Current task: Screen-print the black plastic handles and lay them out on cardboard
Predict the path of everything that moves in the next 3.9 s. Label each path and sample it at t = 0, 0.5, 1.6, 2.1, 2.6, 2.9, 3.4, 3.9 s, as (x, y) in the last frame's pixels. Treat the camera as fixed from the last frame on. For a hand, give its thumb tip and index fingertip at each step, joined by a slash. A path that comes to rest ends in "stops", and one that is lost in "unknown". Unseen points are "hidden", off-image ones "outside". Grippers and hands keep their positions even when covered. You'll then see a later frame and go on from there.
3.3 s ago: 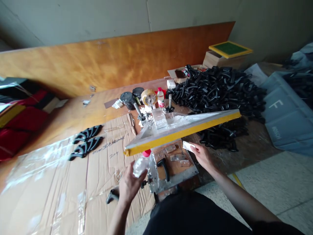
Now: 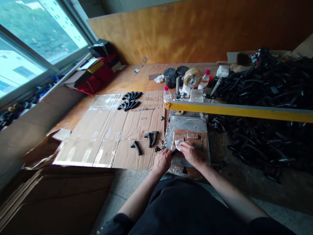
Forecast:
folded white cloth: (179, 144) (177, 143) (231, 112) hidden hidden hidden hidden hidden
printing screen frame with yellow edge: (235, 110) (235, 110) (235, 110) (235, 110) (235, 110) (235, 110) (235, 110) (207, 146)
black plastic handle: (174, 153) (174, 153) (175, 150) (195, 146) (219, 140) (211, 140) (188, 141) hidden
left hand: (172, 157)/(172, 155) (171, 156)/(171, 156) (170, 155)/(172, 154) (175, 149)/(173, 152) (217, 146)/(219, 142) (205, 149)/(207, 148) (168, 117)/(169, 114) (173, 138)/(175, 135)
right hand: (180, 148)/(176, 149) (175, 145)/(177, 146) (232, 106)/(228, 107) unknown

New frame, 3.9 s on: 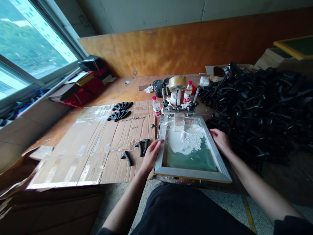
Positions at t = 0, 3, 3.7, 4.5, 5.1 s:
printing screen frame with yellow edge: (189, 147) (211, 113) (211, 113) (191, 139) (184, 146)
ink-covered squeegee: (179, 122) (179, 122) (179, 122) (179, 122) (181, 149)
right hand: (207, 132)/(203, 130) (181, 146)/(176, 145) (177, 147)/(173, 142) (211, 124)/(206, 124) (187, 147)/(182, 150)

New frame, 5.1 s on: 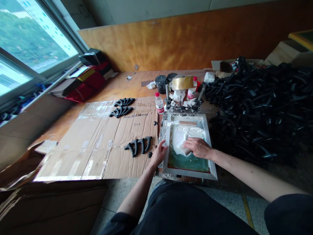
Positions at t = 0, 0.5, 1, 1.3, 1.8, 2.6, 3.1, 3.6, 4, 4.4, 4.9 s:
printing screen frame with yellow edge: (187, 145) (188, 145) (207, 122) (210, 111) stops
ink-covered squeegee: (185, 148) (185, 146) (183, 102) stops
black plastic handle: (131, 149) (131, 149) (131, 149) (131, 149) (131, 149) (131, 149) (131, 149) (131, 149) (129, 146) (127, 143) (126, 145)
black plastic handle: hidden hidden (185, 144) (184, 145) (183, 151) (123, 151) (122, 150) (121, 150) (119, 150) (117, 146) (116, 146)
black plastic handle: hidden hidden hidden hidden hidden (216, 147) (193, 140) (188, 144) stops
left hand: (167, 146)/(165, 141) (167, 146)/(165, 141) (156, 114)/(166, 115) (176, 139)/(181, 143) (190, 155)/(187, 149) (130, 154)/(127, 154) (136, 153)/(132, 149) (138, 150)/(135, 148) (137, 151)/(137, 148) (135, 148)/(134, 146) (128, 148)/(125, 145)
right hand: (190, 146)/(185, 149) (185, 147)/(181, 145) (205, 124)/(205, 128) (185, 144)/(185, 147) (213, 142)/(205, 141) (220, 145)/(211, 143) (196, 142)/(191, 136) (164, 146)/(162, 146) (142, 149)/(145, 147) (141, 145)/(144, 145) (143, 144)/(143, 143)

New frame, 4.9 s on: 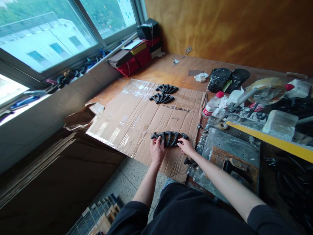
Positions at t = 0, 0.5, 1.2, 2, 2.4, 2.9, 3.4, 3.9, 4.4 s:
printing screen frame with yellow edge: (271, 138) (271, 138) (271, 138) (271, 138) (271, 138) (264, 181) (241, 175) (248, 179) outside
ink-covered squeegee: (280, 125) (280, 125) (280, 125) (280, 125) (280, 125) (280, 125) (263, 178) (277, 212) outside
black plastic handle: (161, 137) (163, 137) (163, 136) (155, 105) (156, 109) stops
black plastic handle: (169, 138) (169, 137) (169, 135) (159, 106) (161, 110) stops
black plastic handle: (176, 138) (176, 138) (176, 136) (163, 108) (166, 111) stops
black plastic handle: (183, 137) (184, 137) (182, 137) (167, 110) (169, 112) stops
black plastic handle: (156, 136) (157, 136) (157, 137) (149, 106) (151, 109) stops
left hand: (163, 141)/(160, 137) (160, 142)/(162, 138) (176, 147)/(173, 140) (163, 118)/(158, 111) (178, 128)/(174, 125) (242, 156)/(237, 158) (213, 164)/(209, 154) (215, 165)/(209, 155) (259, 147)/(256, 146)
right hand: (178, 144)/(177, 141) (178, 144)/(177, 142) (179, 145)/(177, 141) (175, 154)/(174, 145) (221, 177)/(221, 159) outside (248, 171)/(241, 170) (247, 187)/(241, 186) outside

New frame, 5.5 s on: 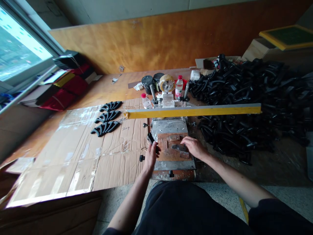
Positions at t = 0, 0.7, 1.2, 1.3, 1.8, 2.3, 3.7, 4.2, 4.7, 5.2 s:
printing screen frame with yellow edge: (188, 110) (188, 110) (181, 145) (179, 143) (179, 143) (180, 144) (206, 112) (200, 111) (183, 143) (179, 142)
ink-covered squeegee: (168, 101) (168, 101) (168, 101) (168, 101) (172, 150) (167, 126) (170, 101) (170, 101) (170, 101) (171, 144)
black plastic handle: (153, 140) (142, 143) (130, 145) stops
black plastic handle: (181, 148) (171, 143) hidden hidden hidden hidden hidden hidden (127, 147) (127, 147)
left hand: (154, 142)/(157, 144) (141, 120)/(143, 121) (154, 145)/(155, 141) (157, 148)/(155, 142) (158, 149)/(156, 143) (157, 147)/(154, 140) unknown
right hand: (186, 144)/(180, 146) (177, 145)/(170, 144) (197, 124)/(194, 120) (182, 123)/(181, 114) (179, 147)/(176, 150) (170, 130)/(166, 122) (206, 127)/(202, 124) (175, 144)/(169, 143) (196, 126)/(195, 124) (175, 142)/(173, 144)

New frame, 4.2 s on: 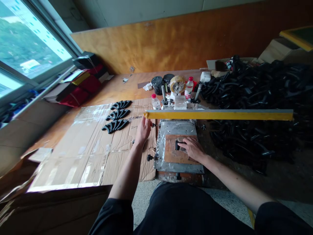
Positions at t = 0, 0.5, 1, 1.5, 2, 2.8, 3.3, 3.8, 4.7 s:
printing screen frame with yellow edge: (210, 114) (190, 146) (187, 145) (187, 145) (205, 123) (215, 113) (215, 113) (191, 146) (187, 145)
ink-covered squeegee: (180, 102) (180, 102) (181, 146) (183, 151) (178, 105) (178, 105) (178, 105) (178, 105) (182, 156)
black plastic handle: (179, 145) hidden hidden hidden (185, 145) (127, 147) (130, 148) stops
left hand: (148, 118)/(153, 122) (162, 142)/(165, 139) (167, 147)/(163, 139) (167, 148)/(163, 139) (148, 118)/(161, 117) (133, 145)/(134, 151) (145, 127)/(146, 127) (162, 143)/(163, 139) (166, 149)/(164, 144)
right hand: (184, 146)/(178, 144) (207, 129)/(206, 127) (185, 144)/(182, 146) (182, 149)/(179, 146) (198, 129)/(200, 130) (210, 136)/(208, 132) (187, 142)/(184, 139) unknown

